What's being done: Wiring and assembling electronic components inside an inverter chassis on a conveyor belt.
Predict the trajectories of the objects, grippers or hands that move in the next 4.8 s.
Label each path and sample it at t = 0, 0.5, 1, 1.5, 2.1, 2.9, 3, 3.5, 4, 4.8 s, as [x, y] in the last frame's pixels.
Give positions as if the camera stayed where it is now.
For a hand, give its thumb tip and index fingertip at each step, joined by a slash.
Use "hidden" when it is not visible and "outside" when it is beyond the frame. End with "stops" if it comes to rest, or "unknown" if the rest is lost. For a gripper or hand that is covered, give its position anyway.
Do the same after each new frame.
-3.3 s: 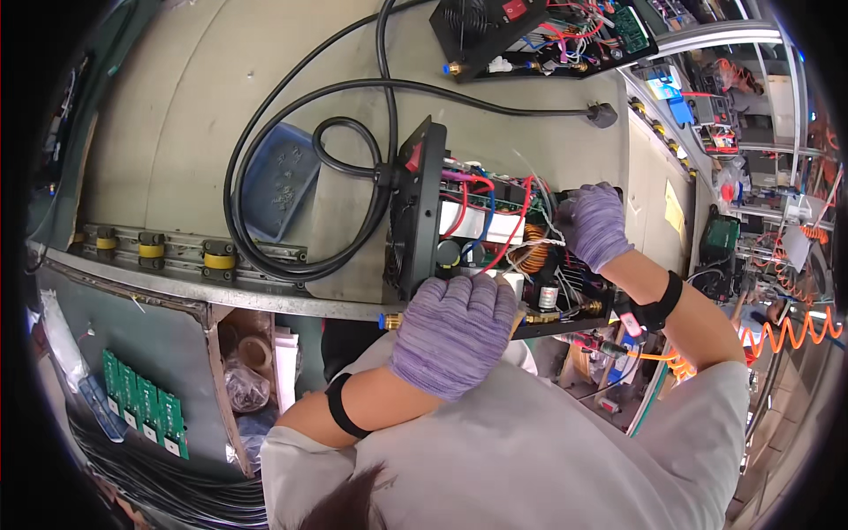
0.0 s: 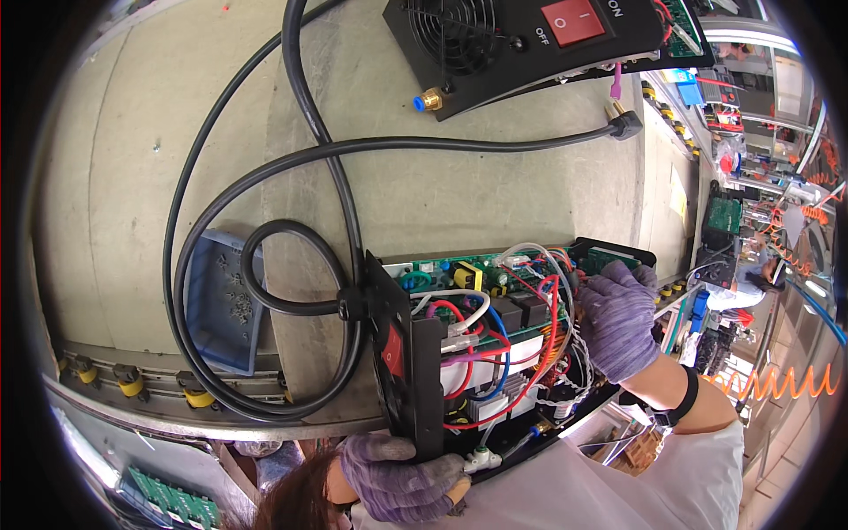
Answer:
open black inverter chassis with circuit boards: [497, 347] [493, 346] [497, 339] [501, 345] [512, 352] [589, 362] [588, 353] [599, 348] [600, 357] [604, 360]
right hand: [584, 314]/[578, 294] [578, 313]/[575, 303] [581, 298]/[582, 283] [573, 287]/[578, 278] [583, 286]/[582, 275] [605, 350]/[650, 312] [604, 350]/[644, 310] [607, 351]/[640, 310] [601, 344]/[641, 311] [607, 338]/[637, 309]

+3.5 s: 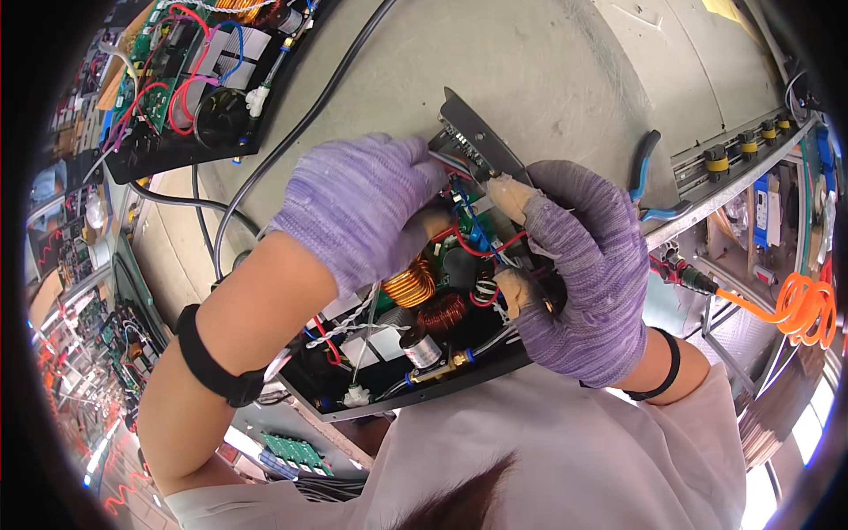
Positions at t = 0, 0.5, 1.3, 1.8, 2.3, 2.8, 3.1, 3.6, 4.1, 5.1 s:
open black inverter chassis with circuit boards: [408, 281] [424, 293] [427, 297] [428, 297] [404, 313] [370, 300] [355, 318] [353, 322] [347, 327] [340, 324]
left hand: [427, 216]/[434, 181] [436, 196]/[420, 179] [428, 176]/[411, 157] [439, 177]/[414, 165] [384, 194]/[390, 153] [375, 389]/[344, 354] [384, 382]/[348, 344] [383, 380]/[346, 346] [387, 381]/[342, 348] [393, 380]/[340, 344]
right hand: [528, 270]/[510, 191] [526, 259]/[522, 190] [524, 249]/[516, 189] [523, 252]/[506, 185] [533, 247]/[509, 187] [484, 205]/[440, 184] [484, 153]/[477, 147] [484, 159]/[480, 145] [494, 162]/[491, 149] [484, 160]/[483, 150]

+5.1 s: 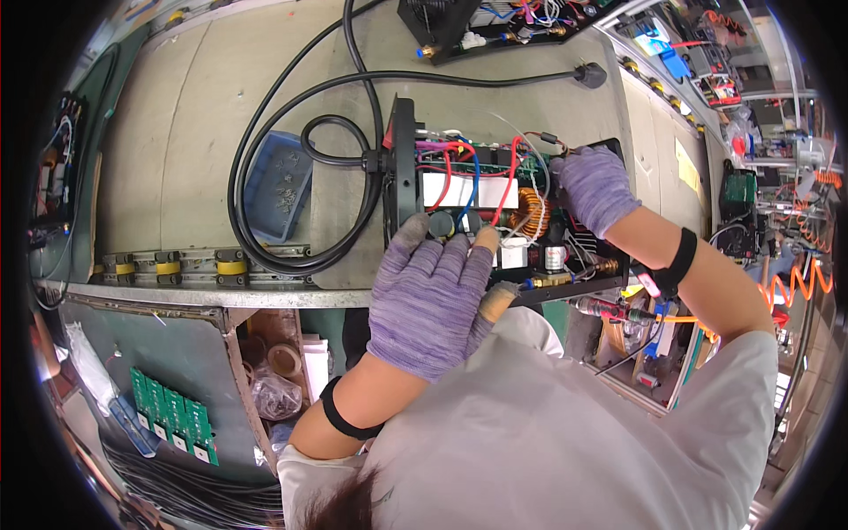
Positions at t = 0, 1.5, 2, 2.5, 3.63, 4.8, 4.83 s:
left hand: [505, 287]/[487, 229] [450, 305]/[461, 294] [448, 298]/[455, 291] unknown
right hand: [568, 184]/[565, 179] [576, 213]/[571, 191] [569, 206]/[570, 195] [570, 197]/[571, 186] [569, 198]/[569, 185] [598, 239]/[629, 199] [598, 240]/[627, 199]

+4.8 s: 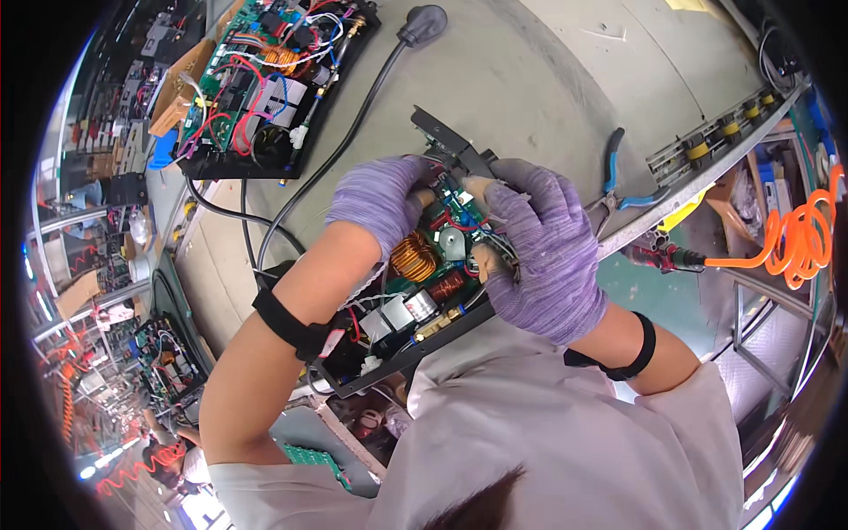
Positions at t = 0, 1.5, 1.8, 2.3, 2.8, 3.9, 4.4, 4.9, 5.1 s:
short sleeved wire with white connector: hidden [417, 167] [412, 229] [406, 343] [414, 339] [428, 341] [428, 337] hidden hidden
left hand: [428, 197]/[430, 173] [416, 192]/[404, 182] [438, 317]/[418, 297] [424, 358]/[413, 323] [413, 341]/[398, 322] [411, 377]/[397, 356] [418, 364]/[406, 346] [402, 351]/[374, 325] [398, 366]/[387, 345]
right hand: [500, 246]/[485, 183] [498, 241]/[485, 188] [471, 301]/[437, 280] [434, 344]/[421, 319] [436, 354]/[398, 315] [451, 345]/[421, 321] [460, 353]/[425, 322] [465, 182]/[454, 171] [469, 168]/[453, 158]

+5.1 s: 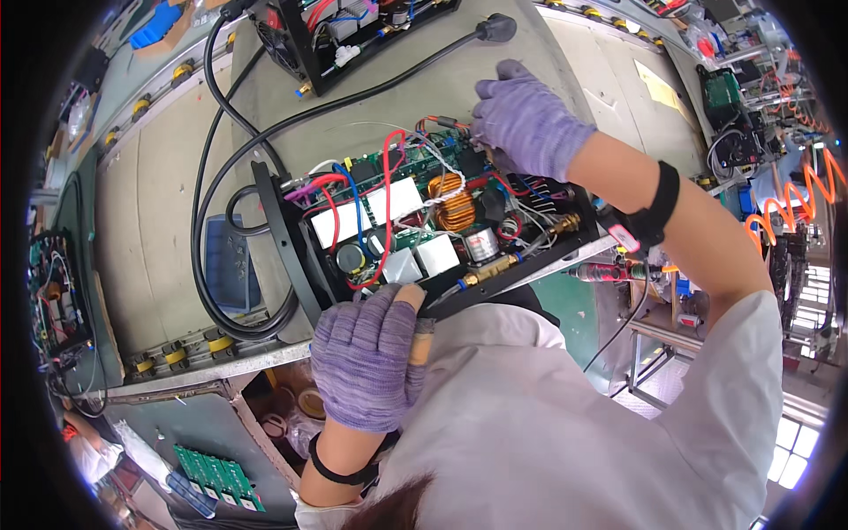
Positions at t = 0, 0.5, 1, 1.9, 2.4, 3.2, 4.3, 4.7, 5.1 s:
open black inverter chassis with circuit boards: [424, 215] [428, 214] [419, 223] [419, 226] [421, 229] [424, 215] [435, 166] stops
left hand: [418, 323]/[413, 293] [423, 330]/[410, 293] [347, 321]/[327, 310] [357, 279]/[341, 265] [360, 287]/[343, 270] [316, 245]/[277, 226] [364, 286]/[330, 266] [401, 255]/[360, 226] [434, 307]/[426, 284]
right hand: [504, 150]/[494, 137] [494, 153]/[494, 147] [500, 171]/[502, 167] [515, 186]/[502, 165] [508, 190]/[505, 172] [538, 165]/[540, 157] [563, 218]/[613, 168] [556, 247]/[600, 201] [550, 248]/[592, 200]

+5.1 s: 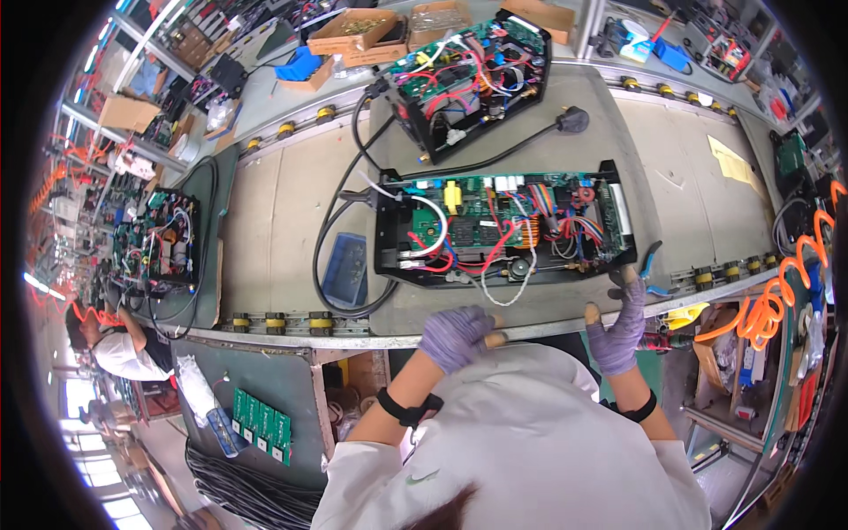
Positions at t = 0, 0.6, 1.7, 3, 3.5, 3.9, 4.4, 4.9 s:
blue-handled pliers: [649, 274] [657, 276] [662, 273] [534, 345] stops
left hand: [496, 336]/[495, 318] [356, 277]/[355, 266] [352, 260]/[349, 251] [475, 344]/[474, 317] [479, 338]/[478, 320] [481, 337]/[479, 325] [483, 338]/[480, 325] [480, 332]/[481, 317]
right hand: [594, 307]/[629, 269] [668, 300]/[668, 254] [656, 294]/[665, 255] [566, 357]/[555, 322] [563, 368]/[555, 327] stops

